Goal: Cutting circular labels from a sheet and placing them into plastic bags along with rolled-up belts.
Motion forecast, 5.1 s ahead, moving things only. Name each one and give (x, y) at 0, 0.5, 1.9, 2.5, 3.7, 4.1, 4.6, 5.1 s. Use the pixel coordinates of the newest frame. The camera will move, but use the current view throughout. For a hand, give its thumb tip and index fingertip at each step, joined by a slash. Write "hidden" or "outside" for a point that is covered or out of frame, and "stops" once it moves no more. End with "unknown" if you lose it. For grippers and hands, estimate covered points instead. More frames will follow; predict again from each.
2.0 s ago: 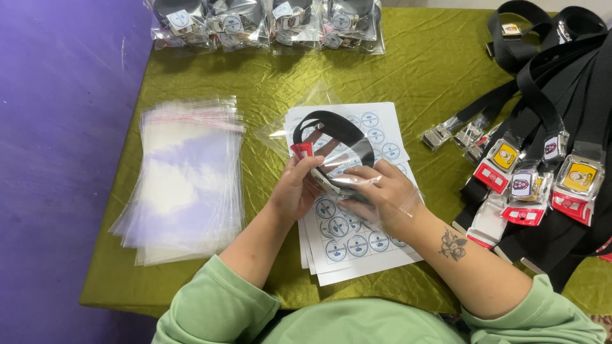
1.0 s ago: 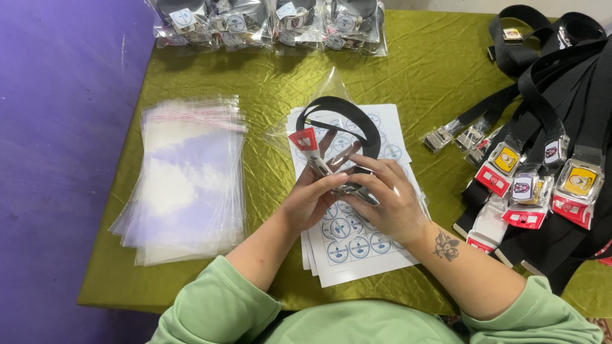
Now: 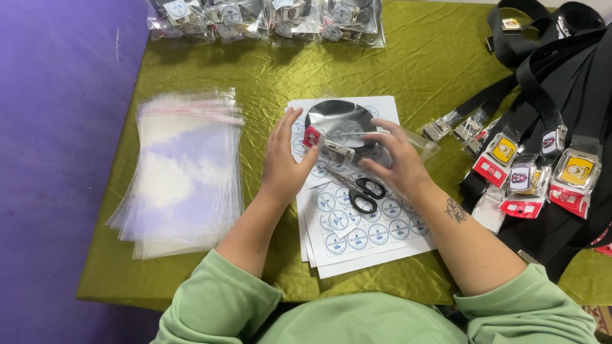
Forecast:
rolled black belt with silver buckle and red tag: (339, 130) (330, 112) stops
clear plastic bag: (363, 137) (357, 115) stops
black-handled scissors: (357, 188) (357, 188) (363, 187) (418, 130) (337, 179) (349, 158) (387, 141) (341, 181)
paper strip with two round blue labels: (344, 220) (344, 220) (344, 219) (345, 149) (321, 127) (314, 139) (346, 164) (314, 132)
left hand: (317, 150)/(301, 111) (309, 153)/(302, 119) (334, 213)/(327, 192) (318, 144)/(314, 124) (314, 140)/(312, 137) (314, 142)/(305, 140) (346, 174)/(344, 147) (309, 136)/(309, 138)
right hand: (364, 161)/(367, 143) (432, 125)/(435, 103) (374, 195)/(377, 185) (388, 150)/(397, 138) (332, 209)/(330, 197) (350, 185)/(338, 178) (362, 159)/(374, 151) (327, 209)/(333, 195)

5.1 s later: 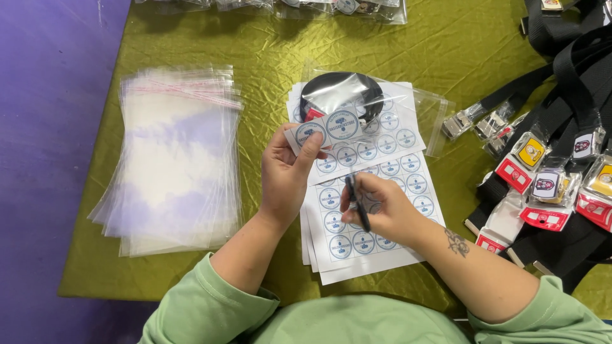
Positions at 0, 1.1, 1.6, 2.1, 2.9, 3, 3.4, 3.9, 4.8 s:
paper strip with two round blue labels: (325, 130) (350, 153) (352, 153) (350, 152) (350, 153) (350, 152) (349, 154) stops
left hand: (319, 135)/(319, 137) (339, 159)/(333, 163) (340, 159)/(335, 165) (338, 159)/(332, 165) (338, 160)/(331, 165) (338, 160)/(331, 166) (339, 157)/(332, 157) (333, 153)/(329, 156) (337, 157)/(330, 160)
right hand: (336, 217)/(342, 199) (345, 213)/(339, 197) (344, 212)/(338, 196) (338, 210)/(340, 201) (339, 205)/(344, 203) stops

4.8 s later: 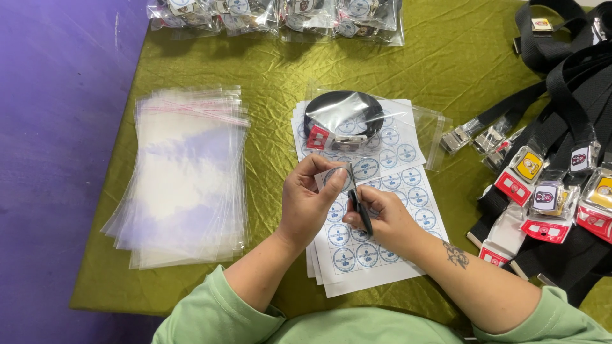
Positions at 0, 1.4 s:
black-handled scissors: (358, 199) (369, 206)
left hand: (339, 171)/(333, 174) (353, 175)/(350, 161)
right hand: (341, 215)/(347, 215) (377, 190)/(377, 173)

